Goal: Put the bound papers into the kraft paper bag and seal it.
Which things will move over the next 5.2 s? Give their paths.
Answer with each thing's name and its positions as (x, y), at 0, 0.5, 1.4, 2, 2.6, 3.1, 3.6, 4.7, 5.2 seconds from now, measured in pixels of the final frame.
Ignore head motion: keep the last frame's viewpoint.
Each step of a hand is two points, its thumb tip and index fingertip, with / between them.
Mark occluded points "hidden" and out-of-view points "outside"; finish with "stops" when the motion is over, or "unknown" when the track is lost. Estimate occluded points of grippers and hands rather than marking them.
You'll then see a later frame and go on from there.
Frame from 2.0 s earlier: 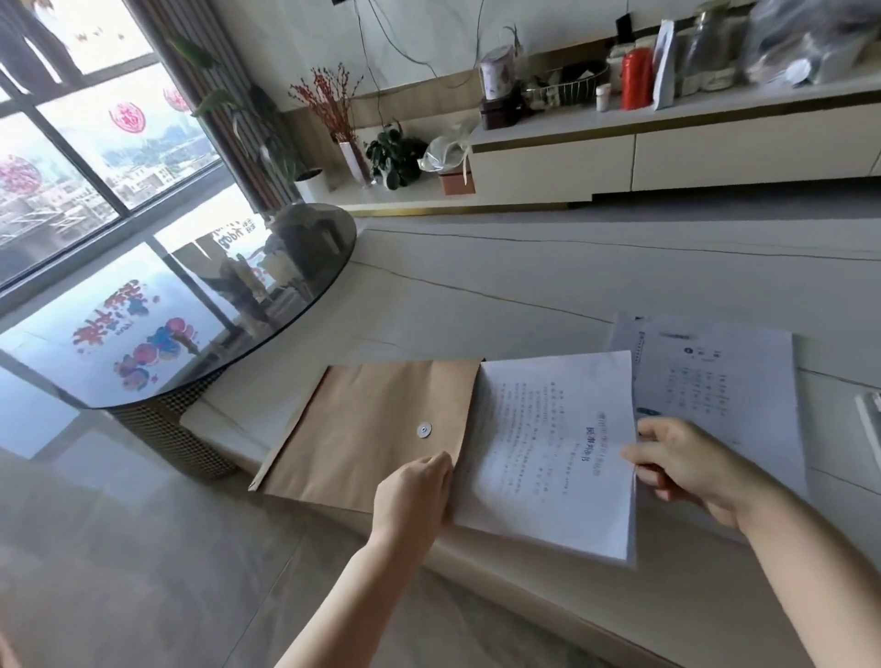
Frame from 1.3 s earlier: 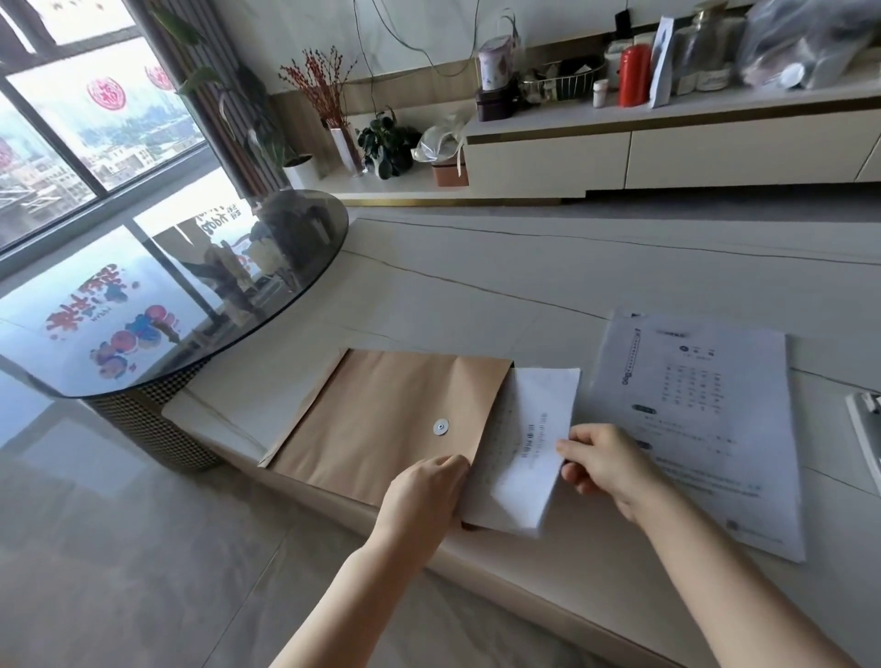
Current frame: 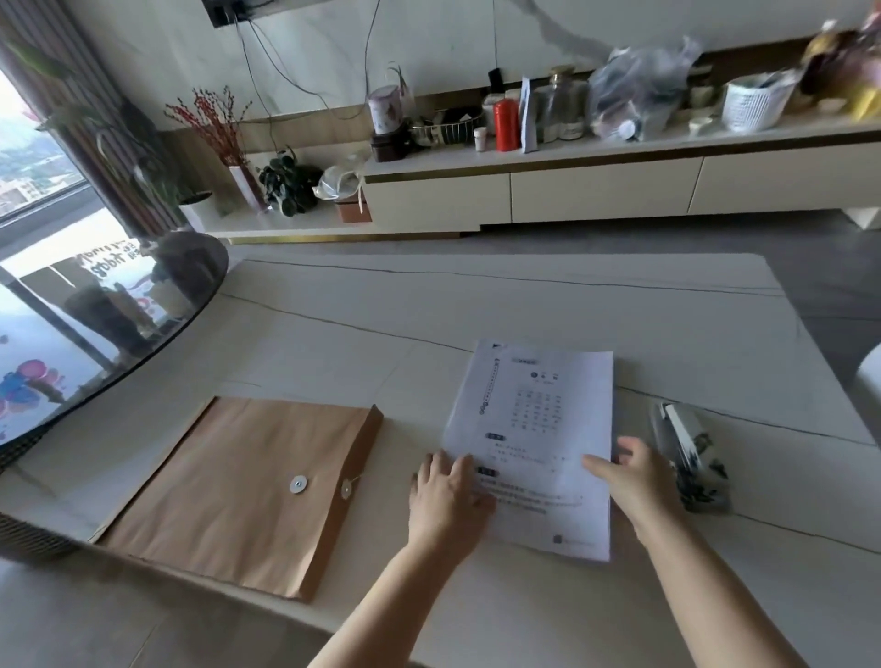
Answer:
kraft paper envelope: (245, 488) (245, 488) (245, 488) (247, 485) (242, 480) (234, 481) (240, 481) (211, 496) (223, 496)
bound white papers: (534, 442) (567, 447) (453, 511) (453, 449) (483, 484) (422, 491) (333, 530) hidden hidden
bound white papers: hidden hidden (536, 438) (536, 438) (536, 438) (536, 438) (536, 438) (536, 438) (522, 471)
left hand: (488, 491)/(474, 461) (465, 466)/(445, 431) (318, 428)/(321, 413) (346, 563)/(342, 602) (264, 534)/(269, 544) (266, 540)/(269, 554) (297, 530)/(303, 508) (351, 501)/(364, 501) (471, 443)/(459, 454)
right hand: (581, 460)/(606, 442) (635, 432)/(634, 431) (546, 452)/(537, 447) (547, 437)/(544, 426) (589, 481)/(581, 467) (532, 480)/(522, 464) (424, 513)/(415, 522) (520, 460)/(512, 446) (600, 471)/(624, 446)

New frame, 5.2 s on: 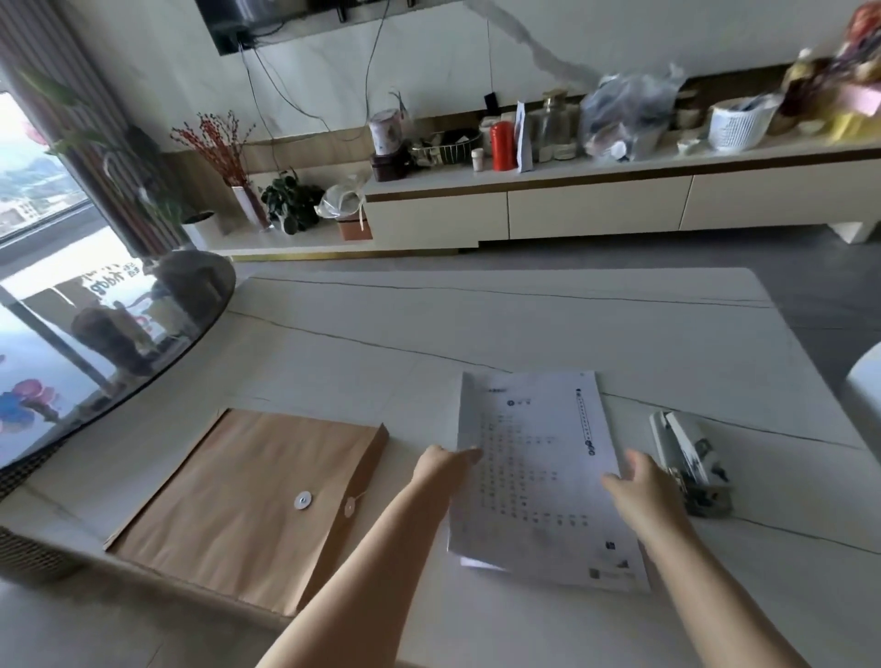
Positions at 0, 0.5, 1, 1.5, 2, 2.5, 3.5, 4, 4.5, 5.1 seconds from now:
kraft paper envelope: (251, 501) (251, 501) (251, 501) (244, 501) (236, 495) (209, 510) (255, 522) (268, 517) (275, 526) (286, 533)
bound white papers: (537, 471) (512, 502) (488, 462) (441, 514) (440, 551) (392, 529) (349, 557) (305, 536) (316, 518) hidden
left hand: (480, 451)/(467, 463) (424, 433)/(428, 428) (296, 467)/(304, 461) (316, 571)/(308, 554) (267, 536)/(271, 551) (258, 559)/(262, 568) (359, 547)/(351, 526) (362, 510)/(367, 515) (371, 529)/(375, 529) (368, 538)/(375, 538)
right hand: (606, 476)/(627, 452) (578, 434)/(616, 386) (566, 452)/(560, 447) (550, 469)/(548, 473) (560, 507)/(552, 498) (517, 481)/(510, 478) (467, 505)/(460, 518) (398, 507)/(395, 502) (410, 482)/(405, 485) (396, 498)/(418, 528)

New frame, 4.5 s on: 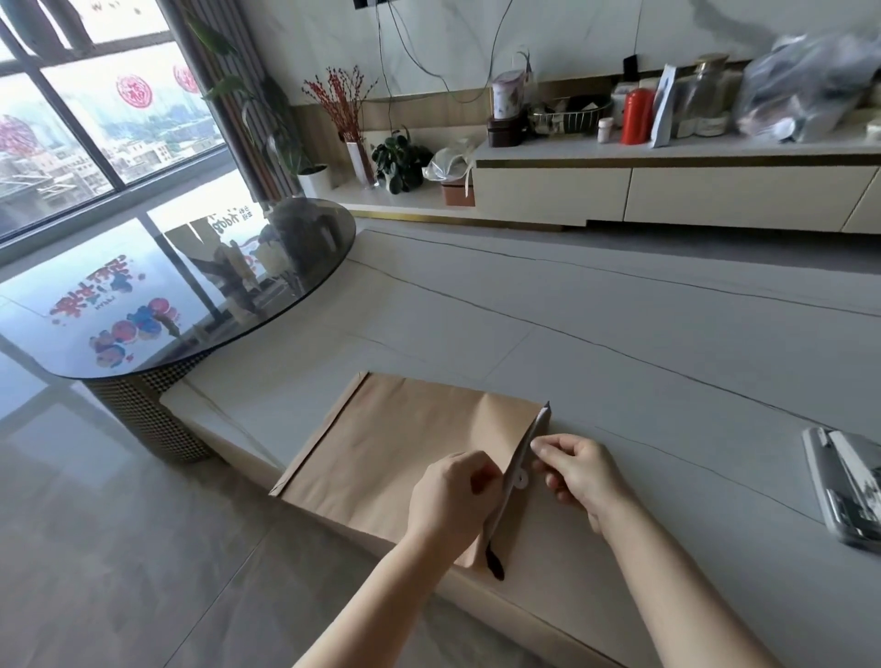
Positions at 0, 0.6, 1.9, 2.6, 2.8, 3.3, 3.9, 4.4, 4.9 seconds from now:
kraft paper envelope: (407, 456) (419, 465) (453, 465) (505, 429) (550, 421) (552, 432) (529, 439) (518, 428) (522, 426)
left hand: (495, 479)/(497, 480) (493, 486)/(507, 487) (574, 493)/(547, 442) (578, 493)/(587, 448) (604, 506)/(617, 492) (547, 528)/(535, 539) (490, 504)/(491, 493) (526, 500)/(531, 493) (526, 481)/(513, 482)
right hand: (531, 444)/(525, 446) (514, 457)/(535, 489) (618, 479)/(632, 503) (620, 494)/(648, 497) (641, 508)/(677, 508) (669, 468)/(667, 472) (576, 463)/(578, 471) (538, 449)/(543, 457) (526, 450)/(533, 454)

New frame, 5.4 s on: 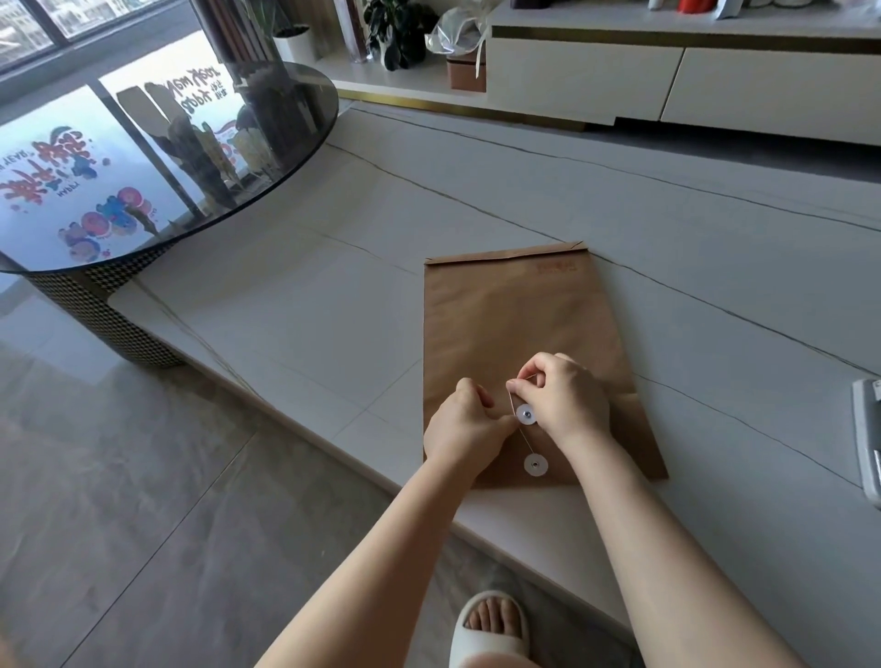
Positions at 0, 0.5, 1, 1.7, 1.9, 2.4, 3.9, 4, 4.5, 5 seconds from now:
kraft paper envelope: (527, 355) (527, 356) (527, 356) (525, 359) (526, 362) (523, 365) (518, 364) (518, 362) (528, 409) (575, 517)
left hand: (512, 412)/(486, 402) (520, 409)/(488, 403) (512, 410)/(528, 393) (499, 415)/(508, 406) (500, 431)/(491, 392) (496, 438)/(472, 385) (497, 437)/(470, 386) (496, 435)/(470, 385) (459, 456)/(470, 423) (173, 588)/(338, 475)
right hand: (508, 377)/(521, 380) (537, 381)/(549, 386) (518, 378)/(530, 382) (551, 382)/(562, 386) (557, 417)/(562, 421) (507, 393)/(513, 395) (519, 386)/(529, 391) (563, 378)/(572, 380) (641, 412)/(616, 374) (865, 413)/(797, 401)

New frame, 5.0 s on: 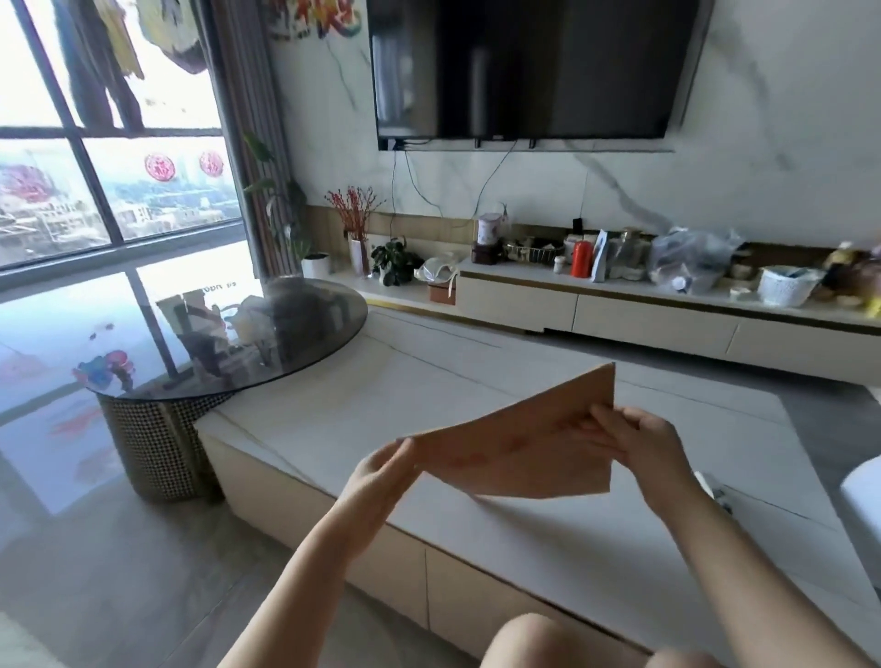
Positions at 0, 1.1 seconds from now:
kraft paper envelope: (526, 443) (564, 447)
left hand: (425, 442)/(444, 446) (499, 445)/(497, 423)
right hand: (593, 410)/(585, 415) (616, 488)/(630, 468)

